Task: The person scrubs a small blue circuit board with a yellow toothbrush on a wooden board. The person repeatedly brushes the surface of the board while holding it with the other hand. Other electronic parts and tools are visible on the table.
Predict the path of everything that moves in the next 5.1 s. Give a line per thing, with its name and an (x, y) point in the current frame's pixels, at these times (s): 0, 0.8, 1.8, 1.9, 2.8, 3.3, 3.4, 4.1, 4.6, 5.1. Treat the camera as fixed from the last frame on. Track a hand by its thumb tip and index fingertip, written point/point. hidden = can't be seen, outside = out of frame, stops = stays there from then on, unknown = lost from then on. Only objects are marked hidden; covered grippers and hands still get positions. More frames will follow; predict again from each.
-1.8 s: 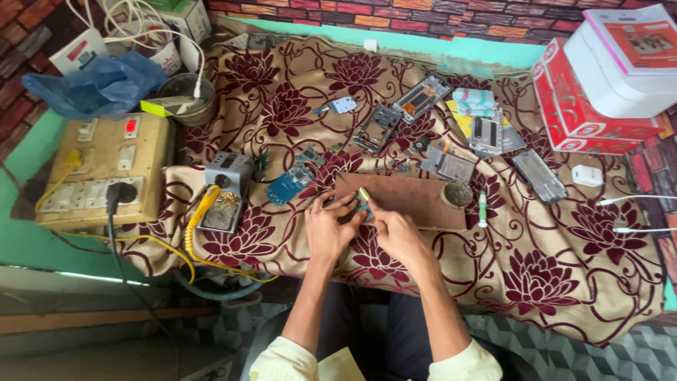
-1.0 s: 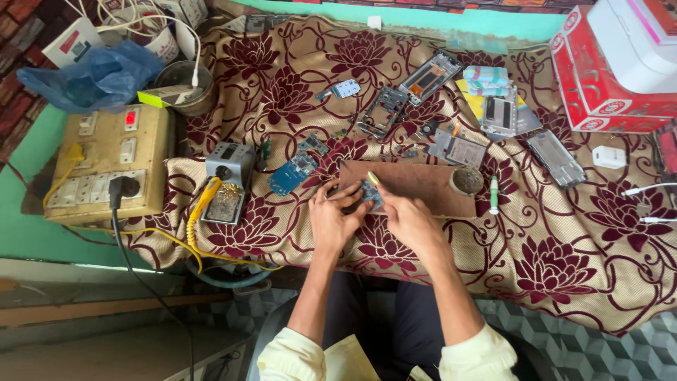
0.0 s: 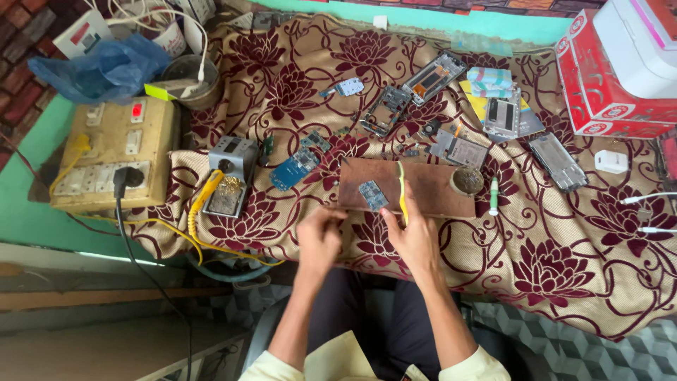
yellow toothbrush: (403, 199) (402, 197) (383, 203) (378, 204) (394, 219) (394, 223) (388, 213) (385, 205) (388, 208) (395, 214)
left hand: (330, 219)/(342, 210) (369, 199)/(357, 176) (369, 205)/(358, 182) (370, 205)/(358, 182) (371, 207)/(358, 182) stops
right hand: (385, 211)/(409, 181) (401, 208)/(393, 191) (390, 212)/(384, 203) (385, 211)/(381, 206) (401, 230)/(394, 215) (400, 232)/(395, 220) (398, 232)/(392, 222) (395, 228)/(389, 213) (395, 222)/(391, 213) (406, 231)/(399, 220)

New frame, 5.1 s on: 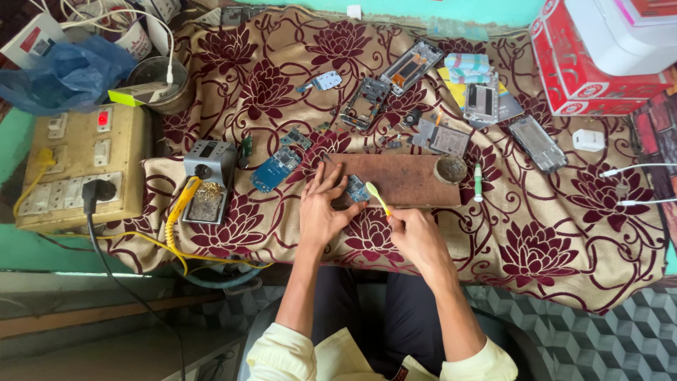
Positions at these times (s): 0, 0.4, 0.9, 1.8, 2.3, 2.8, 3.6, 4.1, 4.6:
yellow toothbrush: (386, 208) (374, 194) (369, 203) (370, 211) (376, 220) (376, 221) (375, 209) (381, 216) (375, 197)
right hand: (398, 225)/(391, 214) (381, 205)/(382, 210) (375, 218)/(377, 217) (374, 220)/(379, 227) (382, 232)/(381, 235) (377, 230)/(379, 233) (379, 221)/(381, 230) (381, 224)/(383, 234) (375, 208)/(382, 216)

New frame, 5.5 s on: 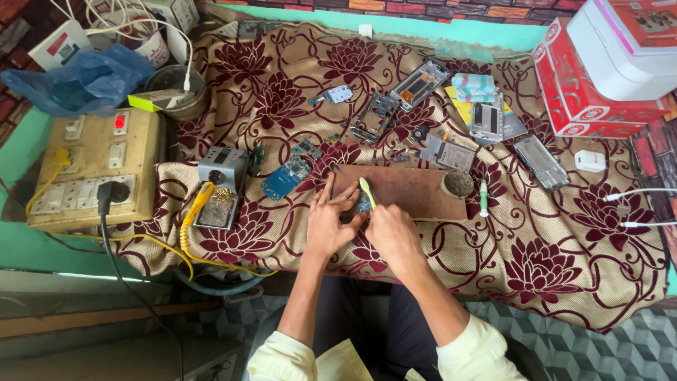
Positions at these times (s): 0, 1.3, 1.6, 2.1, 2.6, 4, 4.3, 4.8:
yellow toothbrush: (373, 205) (375, 205) (383, 213) (393, 234) (389, 236) (415, 246) (400, 233) (387, 203)
small blue circuit board: (364, 202) (365, 202) (368, 203) (367, 201) (367, 202) (372, 208) (382, 208) (379, 210)
left hand: (365, 217)/(359, 191) (365, 218)/(359, 192) (366, 217)/(359, 193) (367, 217)/(360, 195) (366, 217)/(359, 193) (356, 210)/(367, 196) (372, 208)/(355, 205) (367, 227)/(368, 212)
right hand: (373, 215)/(380, 225) (377, 215)/(385, 221) (387, 230)/(390, 235) (394, 244)/(399, 255) (388, 244)/(391, 251) (418, 260)/(416, 234) (399, 250)/(401, 220) (393, 216)/(389, 197)

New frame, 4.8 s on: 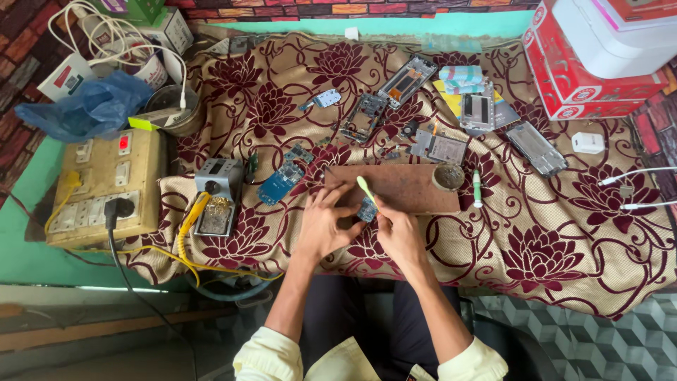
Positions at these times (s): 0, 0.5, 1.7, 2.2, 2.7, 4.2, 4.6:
left hand: (355, 227)/(357, 212) (366, 217)/(356, 206) (367, 215)/(360, 201) (365, 218)/(361, 205) stops
right hand: (382, 214)/(378, 195) (387, 216)/(384, 193) (376, 222)/(373, 197) (380, 224)/(374, 197) (379, 224)/(369, 206) (387, 228)/(382, 222) (391, 228)/(385, 224)

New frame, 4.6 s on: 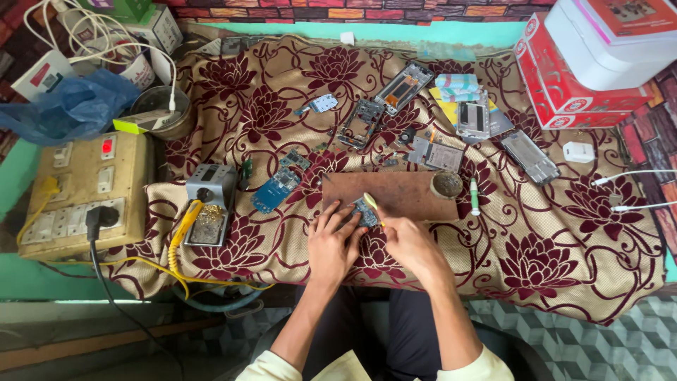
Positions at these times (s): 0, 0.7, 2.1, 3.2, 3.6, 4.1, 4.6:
yellow toothbrush: (380, 217) (378, 218) (379, 234) (389, 242) (379, 224) stops
right hand: (392, 237)/(385, 233) (390, 239)/(376, 223) (388, 248)/(378, 229) (399, 255)/(387, 233) (386, 234)/(375, 215) (387, 237)/(376, 216) (386, 233)/(374, 208)

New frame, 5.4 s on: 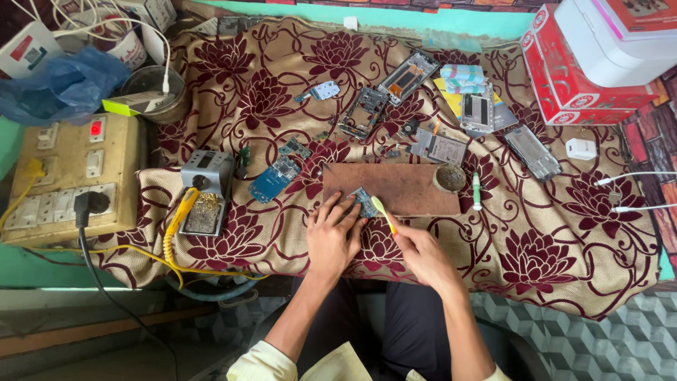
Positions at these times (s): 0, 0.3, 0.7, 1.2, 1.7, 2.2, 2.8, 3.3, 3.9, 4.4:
yellow toothbrush: (390, 224) (382, 216) (393, 234) (388, 232) (390, 235) (366, 204) (369, 206) (382, 219) (387, 226) (386, 219)
right hand: (397, 236)/(388, 214) (389, 226)/(381, 207) (400, 245)/(391, 222) (396, 242)/(389, 222) (399, 249)/(393, 238) (382, 215)/(369, 196) (382, 215)/(368, 194) (395, 235)/(384, 211) stops

